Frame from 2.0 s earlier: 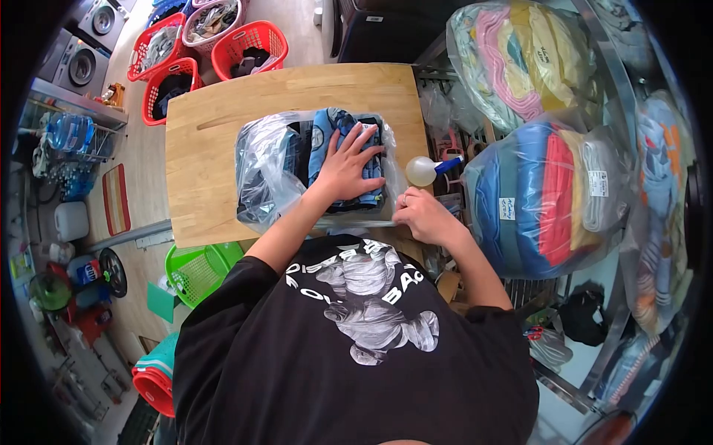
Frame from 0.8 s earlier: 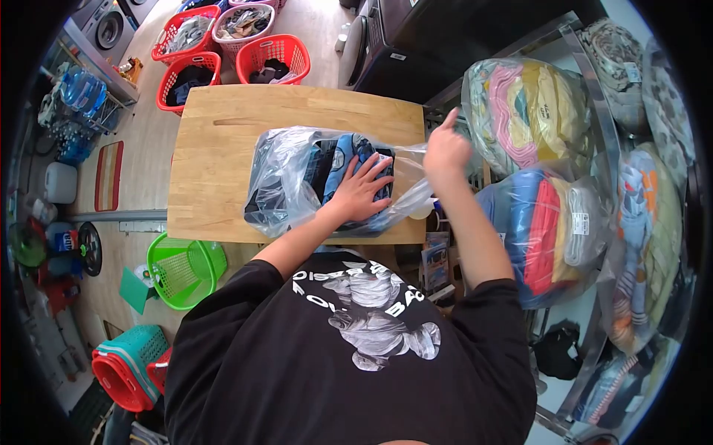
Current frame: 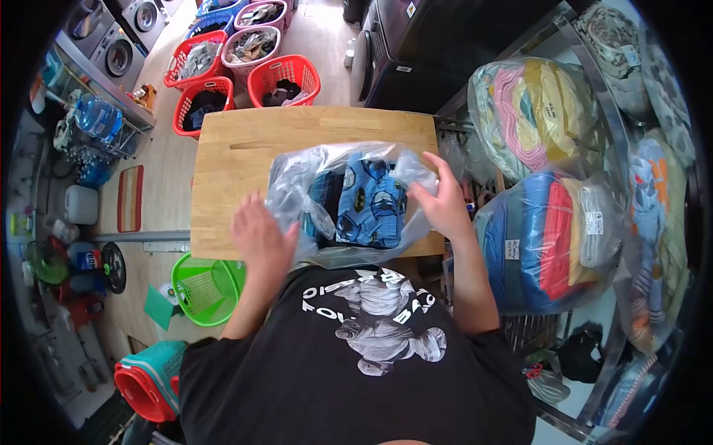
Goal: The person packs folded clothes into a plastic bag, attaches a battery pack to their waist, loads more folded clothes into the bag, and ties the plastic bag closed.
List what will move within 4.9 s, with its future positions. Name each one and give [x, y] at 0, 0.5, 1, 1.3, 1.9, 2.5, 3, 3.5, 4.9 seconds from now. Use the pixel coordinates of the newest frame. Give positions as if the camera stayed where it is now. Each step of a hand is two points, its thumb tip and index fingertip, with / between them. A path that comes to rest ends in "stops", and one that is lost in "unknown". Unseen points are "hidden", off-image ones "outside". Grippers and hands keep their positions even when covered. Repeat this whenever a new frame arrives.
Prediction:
clear plastic bag of folded clothes: [348, 202] [342, 202] [338, 198] [330, 199] [329, 197] [317, 200] [320, 203] stops
left hand: [298, 214]/[268, 192] [254, 161]/[261, 151] [291, 214]/[283, 187] [250, 182]/[272, 192] [278, 197]/[277, 191] [298, 174]/[312, 191] [337, 176]/[352, 191] [341, 165]/[352, 173] [334, 191]/[339, 178]
right hand: [414, 182]/[426, 154] [455, 177]/[462, 149] [423, 208]/[422, 190] [438, 176]/[425, 183] [365, 206]/[355, 181] [355, 176]/[357, 162] [344, 188]/[350, 188] [340, 195]/[348, 194] [344, 204]/[340, 196]

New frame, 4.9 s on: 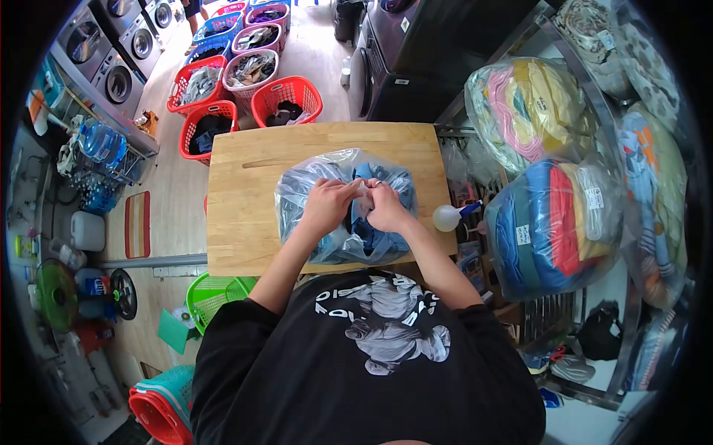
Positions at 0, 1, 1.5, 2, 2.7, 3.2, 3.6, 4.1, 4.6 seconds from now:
clear plastic bag of folded clothes: [346, 206] [346, 206] [345, 205] [346, 203] [353, 196] [344, 184] [343, 192] [333, 182] [331, 198]
left hand: [357, 194]/[361, 181] [328, 185]/[327, 182] [349, 204]/[342, 197] [333, 206]/[322, 204] [339, 207]/[338, 199] [340, 207]/[326, 202] [320, 217]/[316, 213] [339, 199]/[338, 184] [343, 192]/[345, 188]
right hand: [365, 208]/[361, 200] [385, 235]/[385, 231] [364, 214]/[369, 206] [373, 215]/[389, 211] [372, 210]/[370, 199] [363, 206]/[380, 201] [373, 203]/[387, 199] [341, 202]/[338, 198] [364, 192]/[364, 180]

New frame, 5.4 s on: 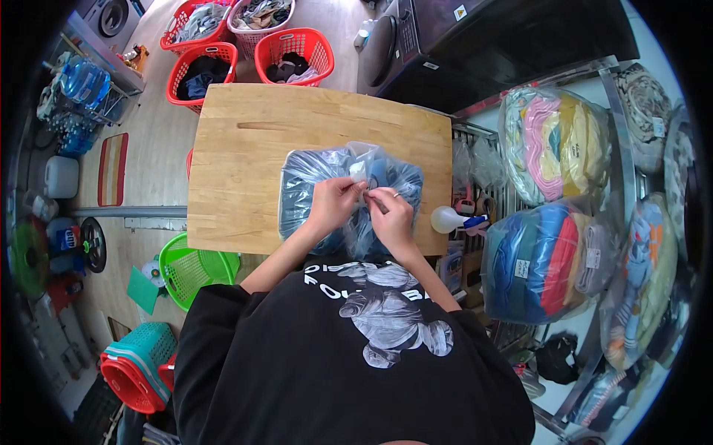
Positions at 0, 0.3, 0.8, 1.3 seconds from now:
left hand: [363, 184]/[356, 191] [363, 194]/[359, 189] [356, 203]/[350, 199] [361, 208]/[353, 206]
right hand: [369, 198]/[372, 192] [362, 204]/[367, 197] [367, 206]/[362, 207] [362, 190]/[362, 200]

